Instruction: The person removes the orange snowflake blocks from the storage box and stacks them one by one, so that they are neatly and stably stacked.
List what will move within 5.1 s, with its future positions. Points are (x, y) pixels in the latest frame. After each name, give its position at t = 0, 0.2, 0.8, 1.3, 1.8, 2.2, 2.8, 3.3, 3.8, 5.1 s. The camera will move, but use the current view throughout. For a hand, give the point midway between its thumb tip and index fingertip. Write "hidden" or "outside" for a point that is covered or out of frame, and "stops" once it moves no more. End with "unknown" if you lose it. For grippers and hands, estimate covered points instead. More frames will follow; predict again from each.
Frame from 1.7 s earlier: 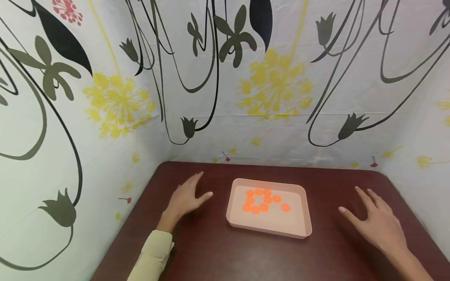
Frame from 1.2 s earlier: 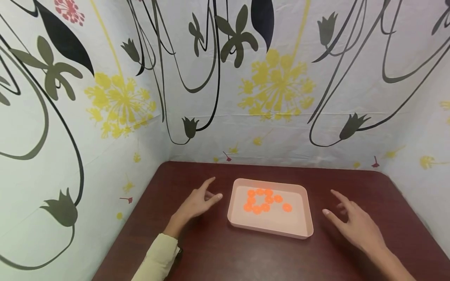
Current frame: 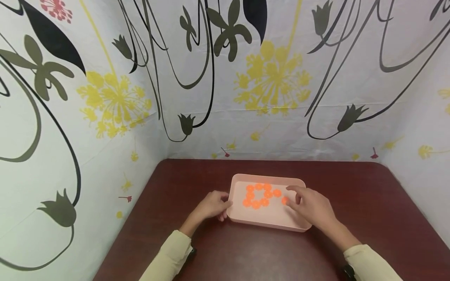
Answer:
orange snowflake block: (285, 201) (285, 201) (286, 201) (286, 200) (291, 196) (314, 188) (327, 192) (326, 192) hidden (326, 193)
right hand: (291, 196) (291, 197) (290, 202) (290, 201) (295, 198) (319, 192) (331, 195) (332, 193) (316, 183) (282, 192)

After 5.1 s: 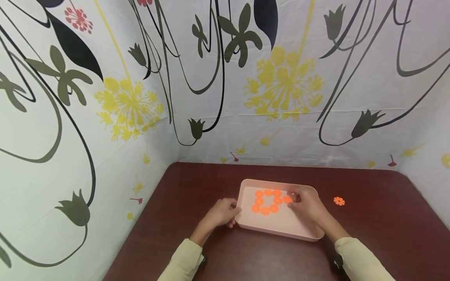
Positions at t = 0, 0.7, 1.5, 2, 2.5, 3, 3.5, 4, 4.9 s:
orange snowflake block: (287, 199) (286, 200) (297, 193) (334, 194) (340, 199) stops
right hand: (292, 199) (291, 202) (301, 194) (340, 198) (346, 202) (346, 204) (333, 194) (295, 198) (278, 209)

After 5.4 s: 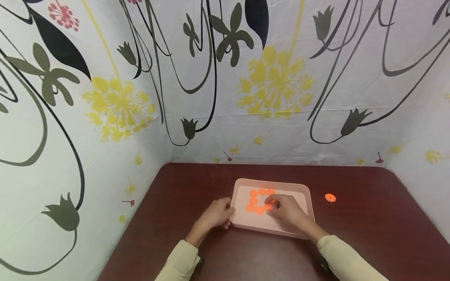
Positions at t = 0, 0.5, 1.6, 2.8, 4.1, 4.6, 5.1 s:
orange snowflake block: (268, 207) (267, 207) (303, 196) (330, 196) hidden (330, 198) (330, 198)
right hand: (271, 208) (270, 207) (306, 198) (335, 199) (301, 187) (279, 197) (277, 201)

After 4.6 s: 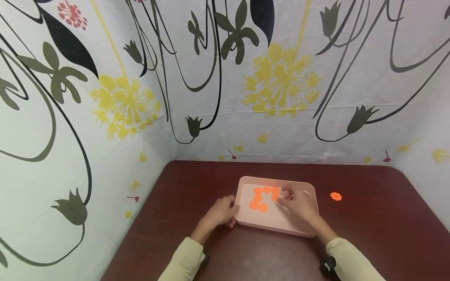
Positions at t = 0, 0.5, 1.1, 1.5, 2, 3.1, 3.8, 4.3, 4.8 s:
orange snowflake block: (276, 197) (276, 197) (275, 196) (276, 196) (277, 197) (331, 184) (336, 195) stops
right hand: (284, 195) (282, 199) (280, 199) (281, 199) (282, 199) (335, 186) (343, 198) (342, 197) (325, 184)

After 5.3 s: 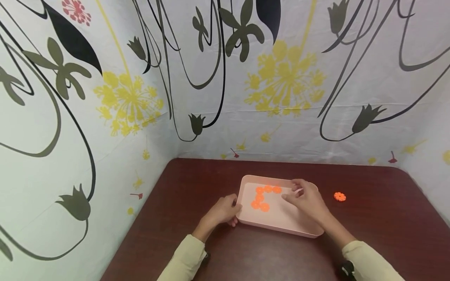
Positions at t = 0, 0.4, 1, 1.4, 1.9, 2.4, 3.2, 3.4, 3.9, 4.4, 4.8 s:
orange snowflake block: (277, 190) (277, 190) (278, 188) (277, 188) (279, 188) (292, 185) (335, 192) (340, 193) stops
right hand: (292, 189) (285, 192) (282, 193) (283, 194) (286, 194) (296, 188) (340, 195) (347, 197) (346, 197) (346, 198) (336, 191)

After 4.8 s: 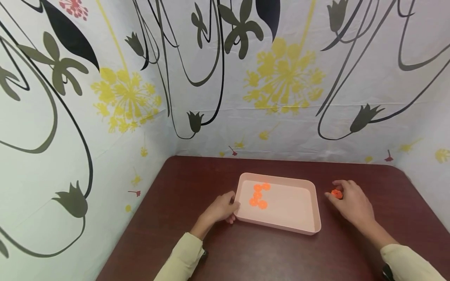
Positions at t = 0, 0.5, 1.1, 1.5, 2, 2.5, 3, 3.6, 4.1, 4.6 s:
orange snowflake block: (263, 205) (263, 205) (263, 205) (263, 205) (262, 204) (263, 204) (277, 198) (315, 187) (338, 189) (338, 192)
right hand: (333, 190) (304, 191) (272, 202) (268, 206) (267, 207) (269, 207) (281, 201) (319, 189) (342, 189) (344, 190)

